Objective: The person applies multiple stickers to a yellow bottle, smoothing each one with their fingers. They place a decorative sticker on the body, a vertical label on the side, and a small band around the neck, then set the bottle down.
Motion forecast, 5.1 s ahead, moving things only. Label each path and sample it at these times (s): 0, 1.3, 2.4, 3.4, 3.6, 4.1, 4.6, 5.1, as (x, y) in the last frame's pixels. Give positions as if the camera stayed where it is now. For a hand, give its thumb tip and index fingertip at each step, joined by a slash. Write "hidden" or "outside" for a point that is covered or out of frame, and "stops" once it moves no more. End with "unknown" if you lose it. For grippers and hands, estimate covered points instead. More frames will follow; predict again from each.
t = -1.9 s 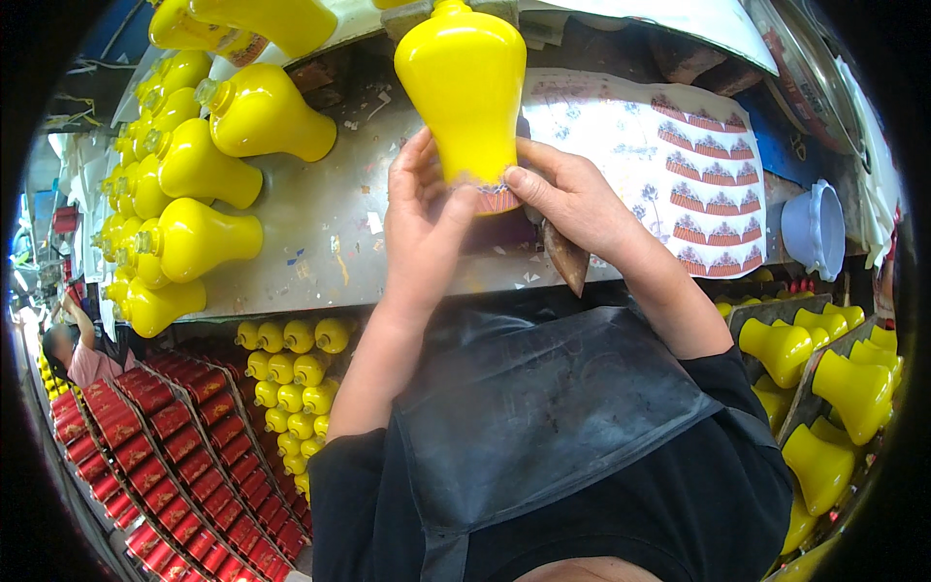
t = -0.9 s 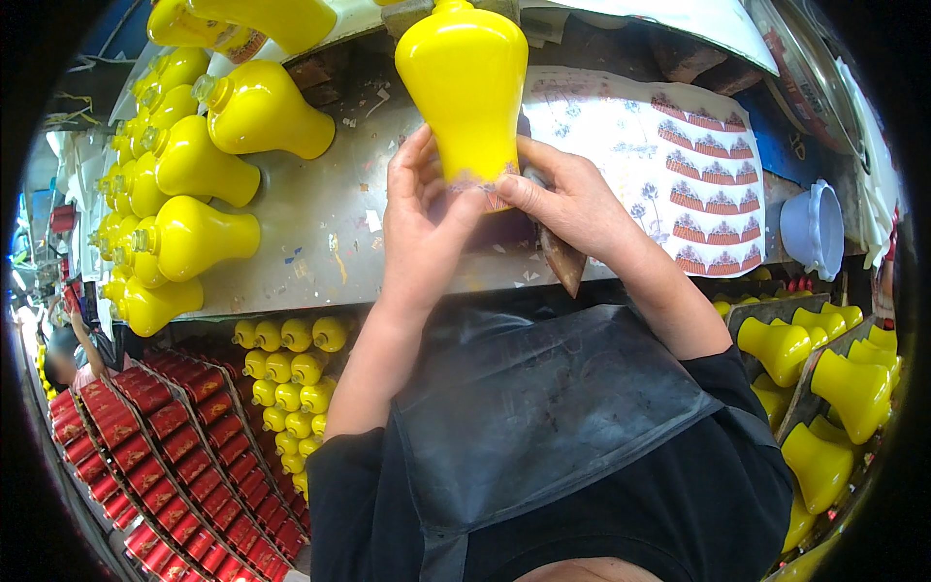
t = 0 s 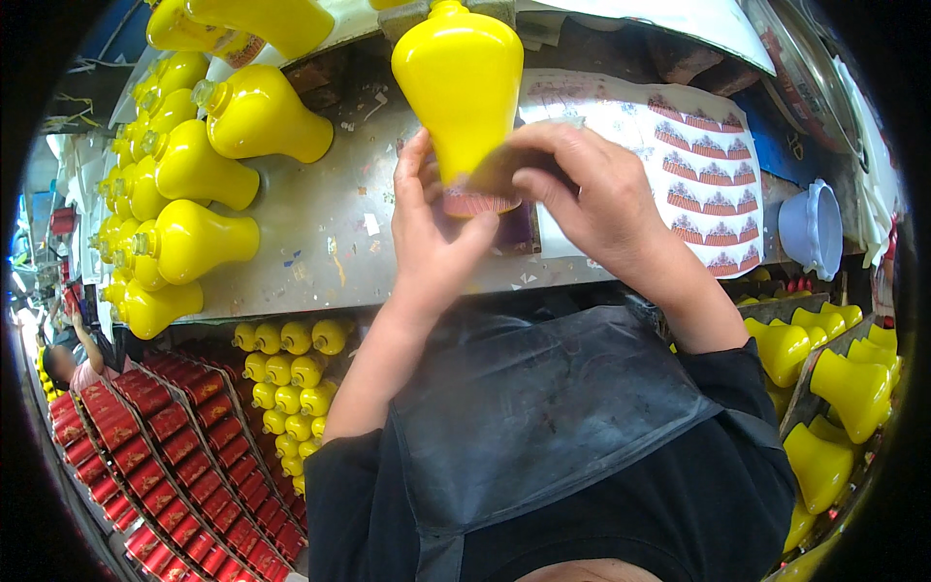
flat brown scraper: (509, 169) (533, 200) (511, 231) (493, 183) (493, 143) (517, 160) (503, 152) (508, 154)
left hand: (490, 209)/(423, 129) (493, 205)/(429, 123) (468, 190)/(440, 110) (483, 200)/(419, 115) (481, 196)/(418, 117) (497, 200)/(437, 113) stops
right hand: (529, 181)/(521, 147) (545, 183)/(544, 154) (529, 210)/(526, 179) (528, 179)/(513, 157) (516, 162)/(500, 141) (538, 167)/(524, 138) (530, 178)/(508, 150) (542, 162)/(523, 132)

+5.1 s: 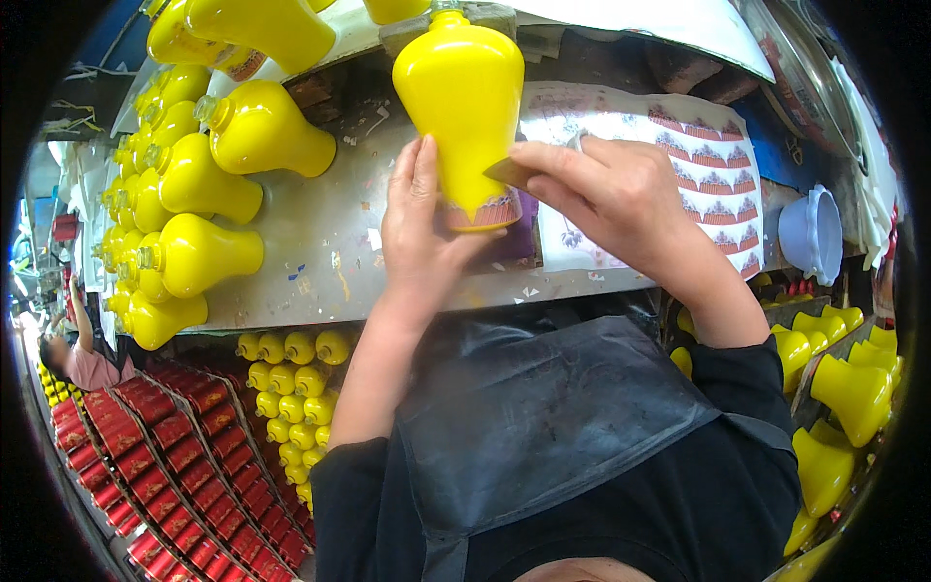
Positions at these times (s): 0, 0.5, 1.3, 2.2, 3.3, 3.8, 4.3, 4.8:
flat brown scraper: (509, 172) (507, 165) (487, 174) (523, 149) (493, 251) (509, 182) (473, 251) (526, 174)
left hand: (501, 220)/(433, 130) (497, 222)/(428, 130) (494, 236)/(401, 127) (430, 218)/(430, 139) (465, 215)/(421, 151) (472, 218)/(421, 156) (485, 213)/(434, 152) (479, 214)/(434, 151)
right hand: (543, 178)/(524, 150) (543, 180)/(516, 145) (520, 188)/(490, 152) (537, 158)/(541, 109) (520, 237)/(522, 226) (531, 199)/(522, 179) (523, 234)/(498, 226) (537, 186)/(552, 165)

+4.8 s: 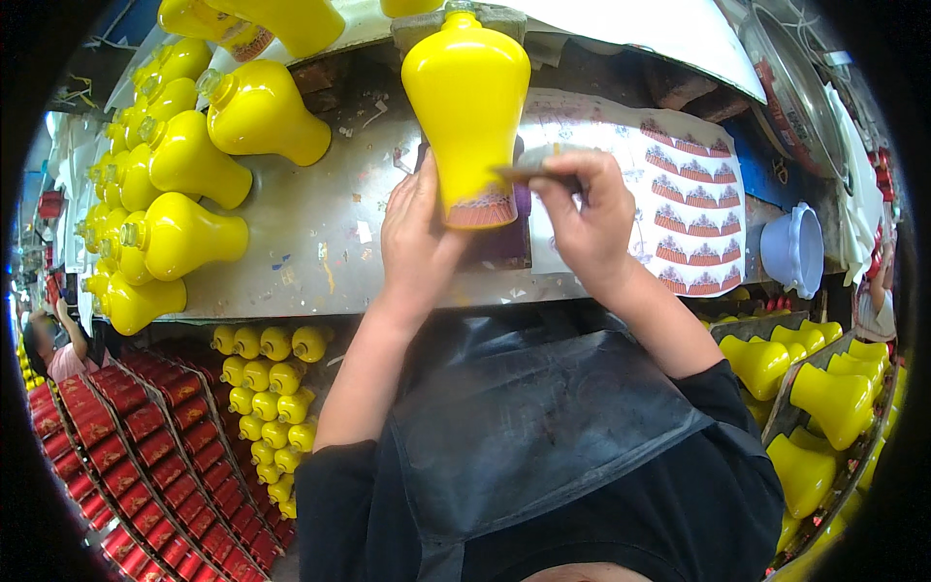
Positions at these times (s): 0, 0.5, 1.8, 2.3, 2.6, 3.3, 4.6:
flat brown scraper: (524, 175) (481, 228) (483, 212) (479, 226) (510, 219) (483, 247) (544, 184)
left hand: (471, 212)/(433, 147) (483, 209)/(436, 137) (478, 221)/(443, 152) (469, 211)/(438, 153) (471, 208)/(429, 140) (478, 219)/(451, 151) (454, 133)/(389, 82)
right hand: (533, 187)/(550, 167) (516, 238)/(509, 233) (524, 238)/(510, 216) (513, 234)/(506, 225) (525, 233)/(526, 226) (517, 264)/(498, 248) (508, 108)/(523, 59)

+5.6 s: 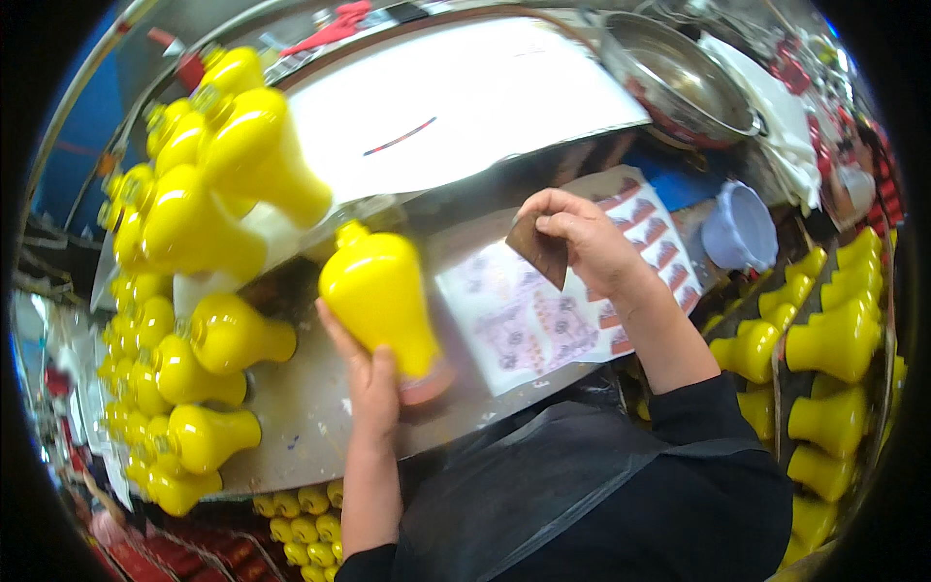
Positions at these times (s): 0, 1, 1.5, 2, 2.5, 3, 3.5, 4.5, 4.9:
flat brown scraper: (540, 249) (592, 169) (611, 138) (546, 75) (579, 141) (566, 176) (552, 195) (487, 285) (475, 315)
clear label decal with Chinese calligraphy: (519, 57) (519, 57) (519, 57) (527, 68) (534, 79) (516, 124) (525, 119) (358, 221) (378, 282)
left hand: (384, 344)/(320, 301) (383, 332)/(339, 285) (388, 342)/(339, 294) (398, 343)/(335, 294) (381, 329)/(336, 284) (372, 335)/(336, 297) (353, 339)/(310, 309) (384, 327)/(349, 280) (383, 288)/(320, 247)
right hand: (541, 212)/(522, 215) (735, 187)/(739, 195) (590, 89)/(583, 79) (529, 50)/(540, 54) (551, 95)/(535, 93) (525, 128)/(514, 124) (530, 154)/(525, 135) (365, 222)/(360, 210) (429, 350)/(408, 326)

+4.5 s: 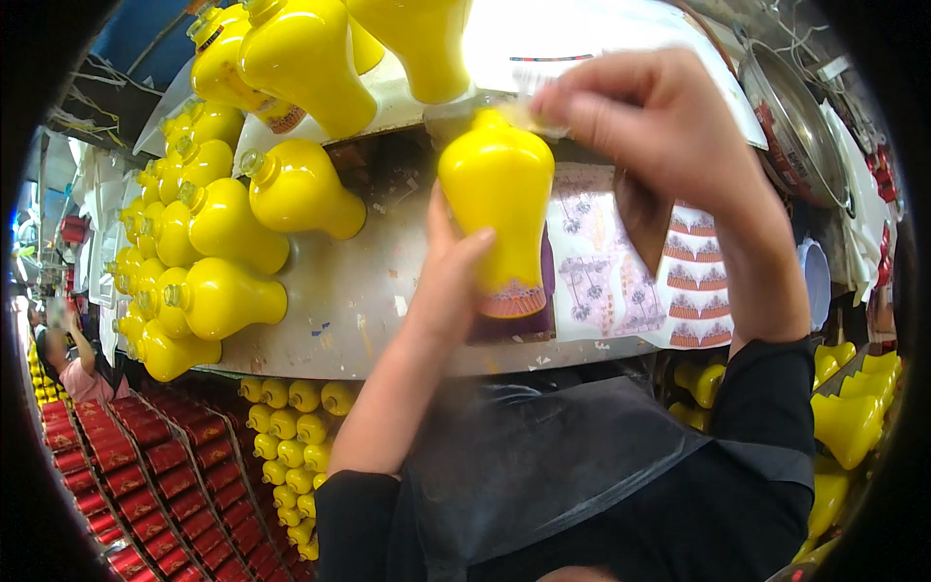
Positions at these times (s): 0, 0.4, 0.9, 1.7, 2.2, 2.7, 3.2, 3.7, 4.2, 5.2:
flat brown scraper: (643, 215) (611, 242) (578, 270) (578, 311) (566, 316) (569, 318) (567, 317) (568, 271) (558, 268) (588, 153)
clear label decal with Chinese calligraphy: (529, 102) (504, 178) (508, 200) stops
left hand: (490, 227)/(454, 172) (504, 187)/(440, 126) (509, 238)/(428, 165) (489, 243)/(435, 178) (497, 249)/(430, 175) (495, 247)/(429, 175) (499, 249)/(432, 175) (509, 239)/(466, 157) (518, 237)/(471, 158) (518, 237)/(441, 147)
right hand: (547, 103)/(533, 94) (531, 266)/(521, 234) (536, 208)/(516, 160) (534, 248)/(554, 151) (528, 243)/(557, 157) (529, 245)/(559, 158) (528, 249)/(559, 158) (517, 198)/(526, 124) (508, 188)/(520, 128) (562, 105)/(545, 102)

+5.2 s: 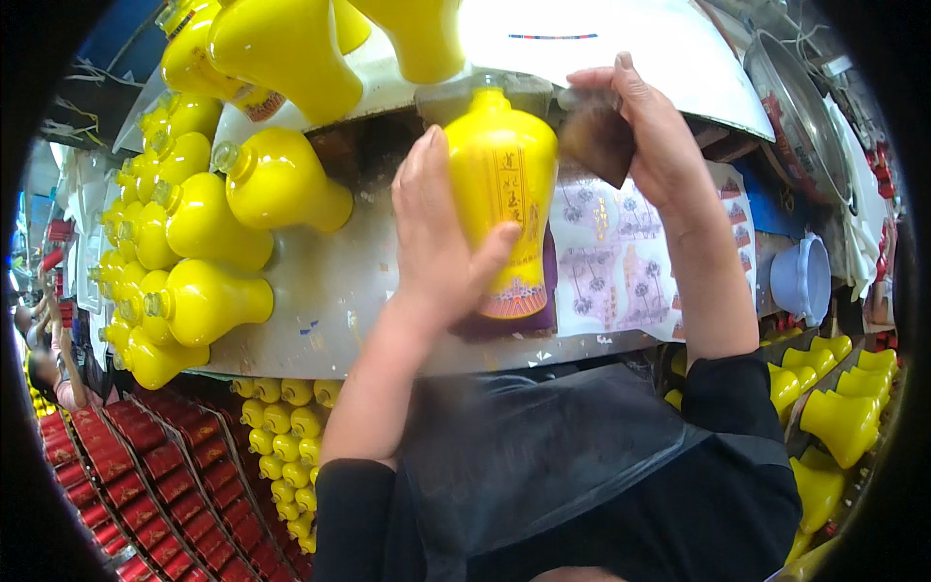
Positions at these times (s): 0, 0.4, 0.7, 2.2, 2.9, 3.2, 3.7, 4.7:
flat brown scraper: (596, 140) (504, 225) hidden (578, 284) (588, 265) (584, 280) (565, 241) (564, 253)
left hand: (518, 229)/(434, 132) (443, 209)/(410, 158) (477, 240)/(427, 178) (492, 231)/(414, 152) (504, 206)/(485, 128) (503, 200)/(475, 123) (519, 194)/(481, 112) (476, 128)/(467, 118)
right hand: (569, 87)/(549, 83) (534, 251)/(515, 248) (560, 294)/(553, 278) (537, 217)/(552, 141) (529, 214)/(541, 116) (531, 227)/(543, 132) (503, 140)/(515, 106) (517, 176)/(502, 125)

